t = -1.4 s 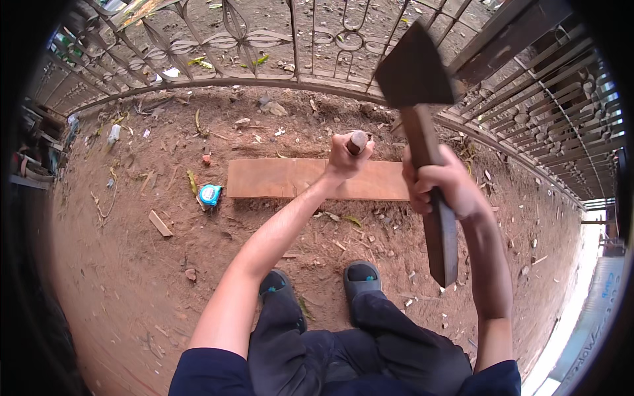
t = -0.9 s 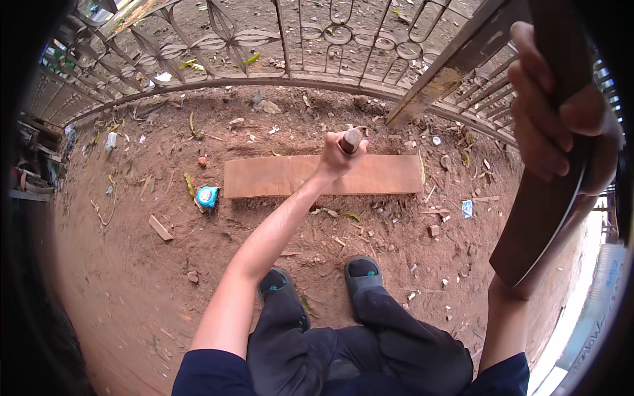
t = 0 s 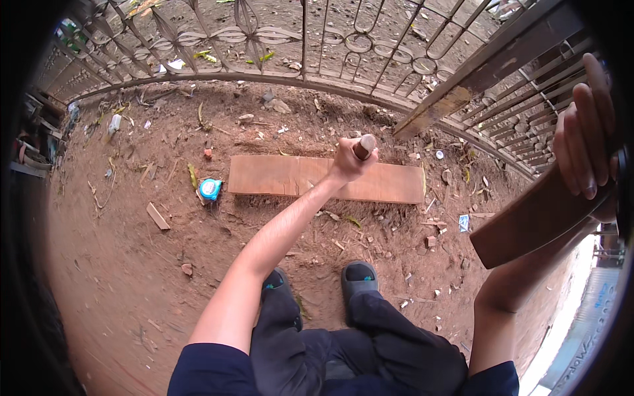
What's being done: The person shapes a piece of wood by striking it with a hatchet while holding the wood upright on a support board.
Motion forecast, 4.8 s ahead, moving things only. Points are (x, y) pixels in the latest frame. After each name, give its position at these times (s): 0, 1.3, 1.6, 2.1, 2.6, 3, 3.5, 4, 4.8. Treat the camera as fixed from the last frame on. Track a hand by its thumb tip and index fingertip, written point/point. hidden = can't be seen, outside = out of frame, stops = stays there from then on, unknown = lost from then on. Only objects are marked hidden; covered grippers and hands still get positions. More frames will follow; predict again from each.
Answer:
hatchet with wooden handle: (592, 168) (394, 222) stops
chisel with wooden handle: (362, 150) (321, 148) (310, 157) (323, 155) (323, 156) (326, 157) (335, 163) (356, 158) (362, 151)
left hand: (376, 151)/(367, 158) (328, 136)/(322, 143) (308, 145)/(304, 152) (325, 143)/(320, 150) (324, 146)/(320, 151) (332, 149)/(326, 154) (346, 160)/(340, 164) (371, 158)/(364, 163) (375, 154)/(372, 158)
right hand: (602, 175)/(596, 126) (387, 231)/(389, 232) stops

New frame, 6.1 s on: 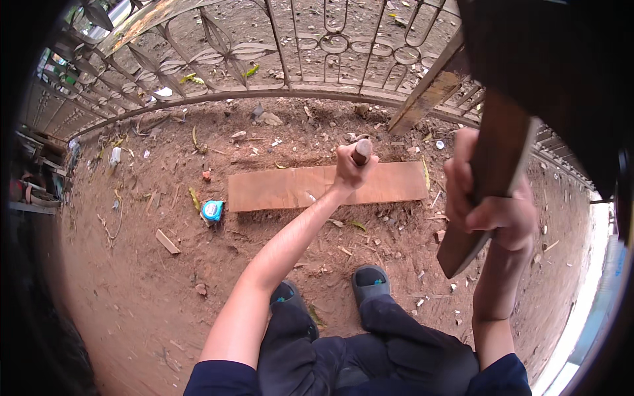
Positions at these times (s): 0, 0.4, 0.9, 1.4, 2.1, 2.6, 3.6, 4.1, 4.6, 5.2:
hatchet with wooden handle: (503, 134) (453, 135) (411, 183) (613, 164) hidden (428, 191) (416, 213) stops
chisel with wooden handle: (360, 155) (365, 153) (374, 156) (375, 158) (378, 153) (374, 154) (286, 166) (333, 160) stops
left hand: (374, 155)/(363, 163) (378, 154)/(371, 161) (387, 156)/(379, 159) (388, 155)/(382, 160) (388, 155)/(386, 157) (384, 154)/(380, 156) (274, 152)/(272, 159) (329, 145)/(324, 152) (326, 145)/(320, 152) (332, 148)/(326, 154)
right hand: (462, 210)/(470, 181) (452, 188)/(444, 173) (415, 219)/(414, 212) unknown

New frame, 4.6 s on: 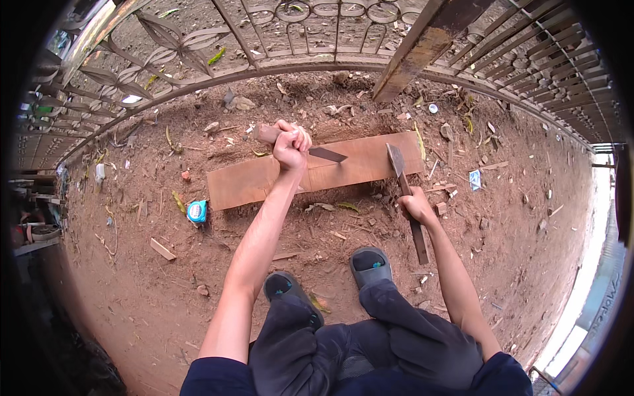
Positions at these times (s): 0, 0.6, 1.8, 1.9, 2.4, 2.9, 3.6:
chisel with wooden handle: (299, 145) (303, 145) (304, 146) (304, 147) (319, 142) (340, 131) (349, 130)
left hand: (293, 131)/(288, 140) (300, 134)/(295, 140) (300, 135)/(296, 143) (303, 136)/(299, 143) (334, 137)/(326, 141) (362, 135)/(353, 139) (367, 134)/(360, 137)

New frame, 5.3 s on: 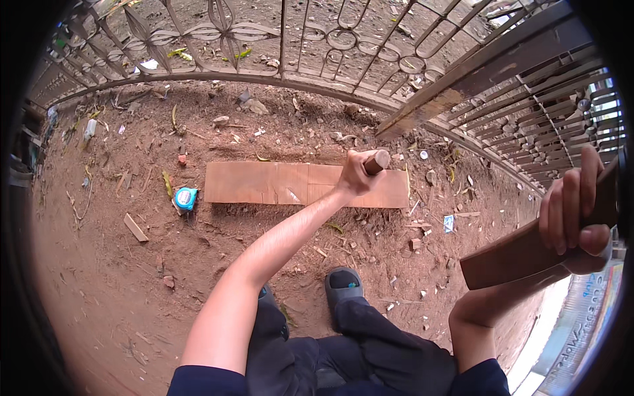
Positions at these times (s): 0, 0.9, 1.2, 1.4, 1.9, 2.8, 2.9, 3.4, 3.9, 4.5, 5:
hatchet with wooden handle: (580, 218) (568, 259) (531, 183) (401, 202) (443, 201) (376, 220) (375, 217) (382, 220) stops
chisel with wooden handle: (371, 166) (361, 163) (359, 165) (362, 169) (364, 167) (336, 159) (302, 160) (326, 165) (317, 163) (321, 166) (330, 167)
left hand: (383, 167)/(372, 170) (379, 168)/(365, 172) (375, 168)/(365, 172) (377, 169)/(371, 171) (377, 171)/(371, 173) (349, 151)/(342, 158) (293, 142)/(287, 152) (338, 160)/(330, 167) (318, 153)/(310, 161) (321, 157)/(313, 165) (330, 158)/(322, 165)
right hand: (571, 231)/(578, 196) (583, 221)/(584, 199) (515, 217)/(515, 196) (401, 233)/(402, 227) (430, 242)/(428, 228) (369, 231)/(370, 230) (366, 230)/(367, 229) (374, 232)/(375, 233) stops

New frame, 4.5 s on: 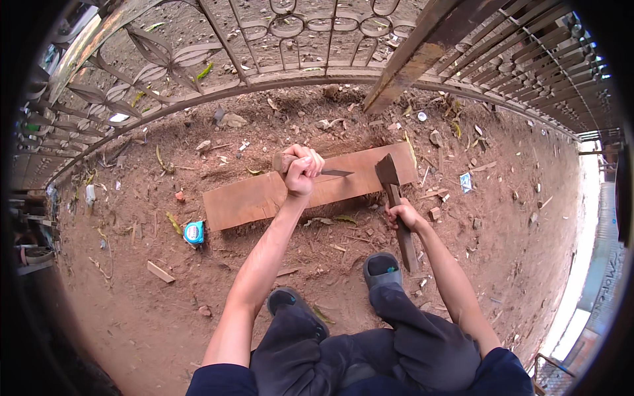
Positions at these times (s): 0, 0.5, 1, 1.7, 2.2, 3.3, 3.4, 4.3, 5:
hatchet with wooden handle: (394, 199) (393, 197) (392, 197) (393, 193) (391, 196) (392, 195) (392, 195) (391, 197) (407, 195)
chisel with wooden handle: (310, 167) (319, 167) (323, 168) (342, 155) (355, 149) (331, 156) (333, 156) (354, 148) (366, 150)
left hand: (307, 159)/(301, 168) (316, 157)/(311, 167) (318, 158)/(312, 168) (359, 144)/(353, 155) (372, 142)/(366, 152) (342, 143)/(334, 151) (344, 143)/(335, 152) (370, 143)/(366, 153) (384, 144)/(374, 154)
right hand: (390, 216)/(391, 213) (391, 215)/(394, 212) (391, 214)/(392, 212) (397, 213)/(395, 209) (393, 215)/(390, 211) (394, 215)/(391, 211) (393, 215)/(391, 211) (392, 215)/(390, 211) (403, 210)/(403, 207)

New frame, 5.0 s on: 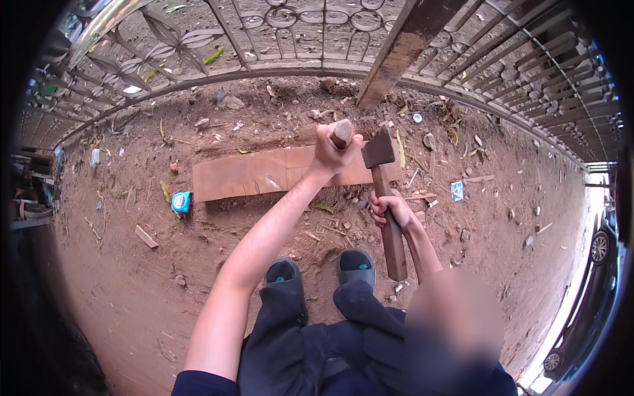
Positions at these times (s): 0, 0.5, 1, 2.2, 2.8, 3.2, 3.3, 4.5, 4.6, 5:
hatchet with wooden handle: (383, 190) (608, 176) (430, 148) (393, 183) (384, 194) stops
chisel with wooden handle: (340, 139) (349, 136) (350, 140) (357, 142) (345, 140) (345, 146) (295, 141) (295, 148) stops
left hand: (358, 135)/(347, 143) (366, 133)/(353, 141) (367, 141)/(361, 140) (367, 141)/(358, 145) (372, 143)/(357, 150) (354, 143)/(346, 151) (280, 126)/(274, 138) (280, 133)/(277, 145) (281, 134)/(277, 145) (286, 135)/(282, 146)
right hand: (378, 206)/(378, 202) (594, 228)/(597, 157) (435, 198)/(421, 177) (392, 219)/(391, 207) (376, 205)/(378, 204) (372, 209)/(373, 206) (370, 210)/(371, 206) (375, 211)/(376, 208) stops

